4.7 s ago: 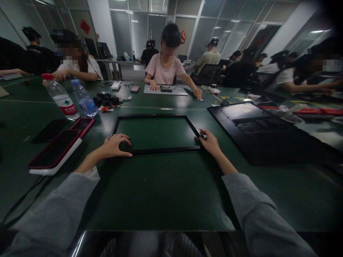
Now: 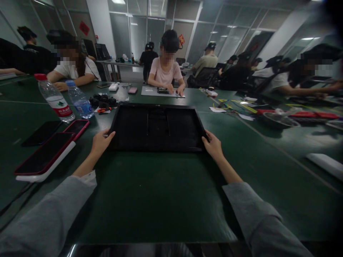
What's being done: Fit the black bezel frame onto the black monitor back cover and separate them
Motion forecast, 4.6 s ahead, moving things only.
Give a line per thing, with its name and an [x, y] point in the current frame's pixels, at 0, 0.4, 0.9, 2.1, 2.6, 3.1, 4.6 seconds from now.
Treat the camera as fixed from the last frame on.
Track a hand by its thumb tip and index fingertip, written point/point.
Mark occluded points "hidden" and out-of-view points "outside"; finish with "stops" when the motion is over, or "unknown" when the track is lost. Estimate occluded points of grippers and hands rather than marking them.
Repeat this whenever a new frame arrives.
black bezel frame: [159, 127] [155, 128] [159, 133] hidden hidden [255, 107] [156, 132]
black monitor back cover: [159, 128] [155, 129] [159, 134] hidden hidden [251, 133] [251, 133]

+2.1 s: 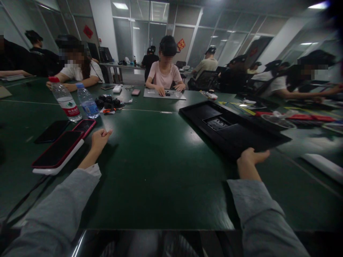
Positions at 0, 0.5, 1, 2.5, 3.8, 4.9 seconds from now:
black bezel frame: hidden hidden [253, 109] [160, 131] [164, 133] [165, 115]
left hand: [121, 132]/[113, 137] [122, 132]/[112, 137] [122, 133]/[113, 138] [127, 135]/[126, 133] [142, 140]/[137, 131] [140, 138]/[137, 136]

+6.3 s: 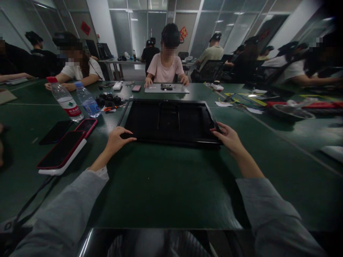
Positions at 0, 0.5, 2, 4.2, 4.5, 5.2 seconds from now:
black bezel frame: [169, 121] [170, 119] [168, 130] [254, 99] [220, 107] [156, 122]
black monitor back cover: [170, 124] [170, 125] [168, 131] [256, 127] stops
left hand: [146, 139]/[141, 135] [146, 141]/[144, 137] [136, 129]/[131, 133] [122, 129]/[122, 137] [122, 128]/[122, 125] [128, 128]/[126, 128]
right hand: [221, 132]/[224, 125] [225, 136]/[228, 126] [222, 134]/[223, 129] [277, 133]/[304, 122] unknown

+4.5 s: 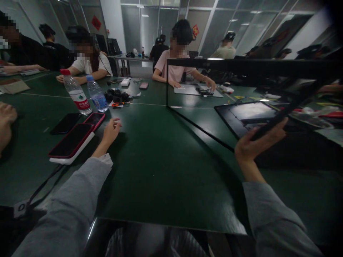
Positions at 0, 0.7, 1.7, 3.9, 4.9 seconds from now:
black bezel frame: [232, 108] [164, 119] [163, 128] [173, 101] [172, 116]
black monitor back cover: [271, 131] [271, 131] [271, 131] [208, 121] [172, 121]
left hand: [130, 123]/[130, 120] [136, 123]/[134, 124] [134, 130]/[131, 128] [142, 127]/[136, 127] [148, 134]/[145, 130]

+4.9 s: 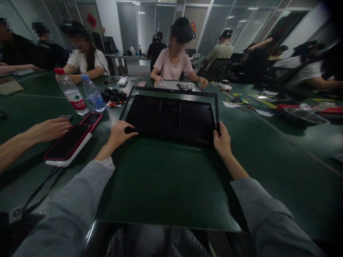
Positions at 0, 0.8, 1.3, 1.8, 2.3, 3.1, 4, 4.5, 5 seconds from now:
black bezel frame: [170, 115] [171, 120] [172, 124] [173, 127] [175, 128] hidden hidden hidden [169, 116]
black monitor back cover: [170, 120] [170, 120] [172, 125] [173, 128] [175, 128] hidden [266, 128] stops
left hand: [147, 134]/[143, 130] [140, 126]/[139, 120] [137, 124]/[134, 123] [137, 128]/[134, 125] [140, 127]/[136, 125] [129, 125]/[130, 123] [130, 125]/[131, 124] [129, 121]/[127, 118] [130, 119]/[130, 121]
right hand: [223, 130]/[228, 121] [224, 133]/[231, 123] [225, 133]/[227, 126] [226, 135]/[227, 131] [227, 133]/[230, 129] unknown

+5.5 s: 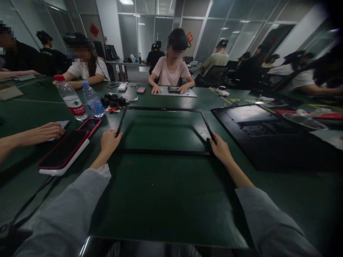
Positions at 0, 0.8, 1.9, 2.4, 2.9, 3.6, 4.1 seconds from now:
black bezel frame: [163, 131] [163, 135] [164, 135] [169, 120] [173, 106] [171, 121] [171, 127]
black monitor back cover: [266, 135] [266, 135] hidden hidden [198, 126] [171, 127] [171, 127]
left hand: [131, 134]/[131, 133] [132, 136]/[129, 134] [145, 149]/[139, 145] [143, 140]/[138, 141] [140, 136]/[135, 136] [149, 145]/[145, 141] [151, 146]/[148, 144]

